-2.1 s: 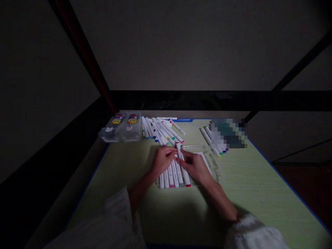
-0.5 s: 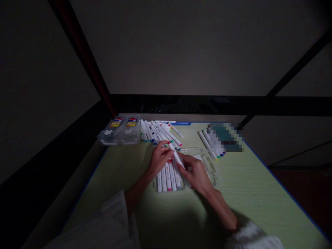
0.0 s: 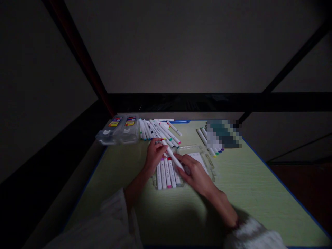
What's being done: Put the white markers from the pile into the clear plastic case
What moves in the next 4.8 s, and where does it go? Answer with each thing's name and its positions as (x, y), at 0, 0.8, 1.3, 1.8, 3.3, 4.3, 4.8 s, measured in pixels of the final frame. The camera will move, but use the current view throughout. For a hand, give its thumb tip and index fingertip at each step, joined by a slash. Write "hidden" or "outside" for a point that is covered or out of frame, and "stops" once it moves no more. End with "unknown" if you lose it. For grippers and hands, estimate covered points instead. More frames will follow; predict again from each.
white marker with red ends: (174, 157) (176, 153) (191, 149) (209, 141) (207, 146) stops
open clear plastic case: (183, 168) (182, 168) (176, 173) stops
left hand: (168, 146)/(163, 141) (168, 149)/(167, 144) (162, 151)/(164, 146) stops
right hand: (180, 167)/(172, 155) (184, 168)/(174, 161) (192, 158)/(190, 143) (212, 151)/(212, 146) (212, 157)/(213, 153) (211, 157)/(213, 155) (210, 155)/(213, 150)

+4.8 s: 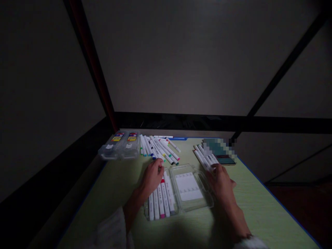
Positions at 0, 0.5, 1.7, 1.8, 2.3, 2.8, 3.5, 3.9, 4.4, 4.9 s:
white marker with black ends: (173, 145) (173, 145) (173, 145) (173, 144) (176, 147) (178, 149) (187, 153) (187, 158) (181, 163) (177, 169)
left hand: (161, 167)/(165, 163) (162, 167)/(165, 164) (162, 167)/(166, 165) (162, 167)/(166, 166) (162, 168)/(166, 167) (162, 168)/(166, 168) (163, 168)/(167, 167) (161, 165)/(165, 164) (160, 160)/(161, 156) (163, 161)/(165, 160)
right hand: (210, 172)/(211, 167) (199, 168)/(199, 163) (178, 155)/(175, 153) (178, 155)/(175, 155) (185, 156)/(182, 157) (185, 157)/(183, 157) (198, 163)/(194, 163) (198, 172)/(195, 169) (194, 176)/(189, 174) (193, 186)/(185, 181)

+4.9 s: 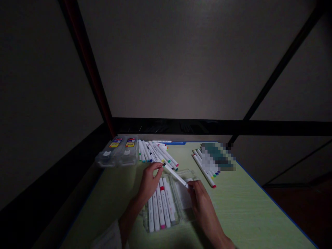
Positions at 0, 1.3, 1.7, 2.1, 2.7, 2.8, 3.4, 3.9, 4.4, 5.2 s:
white marker with black ends: (176, 176) (172, 180) (172, 185) (172, 185) (172, 185) (173, 186) (182, 184) (191, 184) (196, 185) (189, 197)
left hand: (162, 168)/(164, 166) (161, 167)/(161, 166) (161, 168)/(161, 166) (163, 169)/(162, 165) (164, 170)/(162, 166) (164, 170)/(162, 166) (168, 172)/(162, 171) (177, 181)/(167, 183) (182, 189)/(172, 190) (178, 178)/(176, 176)
right hand: (193, 193)/(185, 189) (183, 195)/(177, 190) (180, 199)/(175, 194) (178, 201)/(175, 197) (178, 202)/(176, 196) (178, 201)/(177, 195) (190, 191)/(187, 191) (200, 185)/(198, 184) (193, 188)/(192, 184) (187, 189)/(181, 192)

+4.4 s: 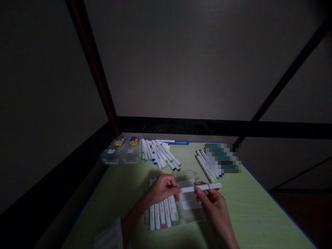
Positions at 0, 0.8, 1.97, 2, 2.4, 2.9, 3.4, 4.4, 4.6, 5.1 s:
white marker with black ends: (199, 187) (191, 198) (181, 191) (181, 191) (179, 191) (177, 195) (174, 196) stops
left hand: (184, 191)/(175, 191) (181, 179)/(179, 177) (176, 174)/(173, 174) (175, 173)/(173, 174) (170, 169)/(169, 170) (172, 171)/(168, 172) (171, 171)/(169, 173) (168, 177)/(171, 178) stops
right hand: (196, 190)/(195, 185) (189, 191)/(183, 193) (181, 198)/(179, 196) (181, 198)/(179, 196) (186, 211)/(182, 200) (183, 224)/(177, 212) (180, 225)/(172, 214) (178, 224)/(174, 215) stops

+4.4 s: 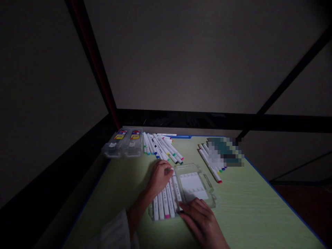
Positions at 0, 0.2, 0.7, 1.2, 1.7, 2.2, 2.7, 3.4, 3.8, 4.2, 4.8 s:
right hand: (182, 215)/(178, 206) (181, 215)/(176, 207) (180, 214)/(177, 207) (180, 213)/(177, 202) (179, 217)/(176, 201) (179, 215)/(177, 203) (179, 215)/(177, 203) (181, 216)/(175, 202) (180, 215)/(175, 201) (181, 213)/(174, 199) (183, 169)/(181, 165)

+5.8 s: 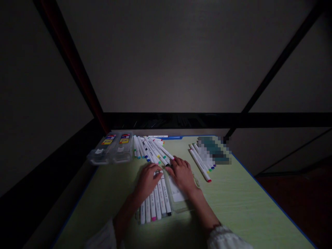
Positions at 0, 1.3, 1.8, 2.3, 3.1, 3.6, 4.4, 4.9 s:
white marker with pink ends: (164, 150) (165, 151) (167, 151) (169, 154) (170, 157) (170, 158) (173, 161) (176, 161)
left hand: (161, 173)/(163, 172) (161, 173)/(163, 172) (161, 173)/(163, 173) (161, 173)/(163, 173) (155, 165)/(151, 155) (155, 165)/(152, 154) (159, 168)/(163, 164) (162, 171)/(165, 167)
right hand: (167, 167)/(170, 161) (171, 166)/(170, 161) (179, 165)/(173, 162) (179, 163)/(177, 162) (187, 156)/(185, 161) (187, 156)/(186, 161) (188, 155)/(187, 149) (181, 159)/(191, 145)

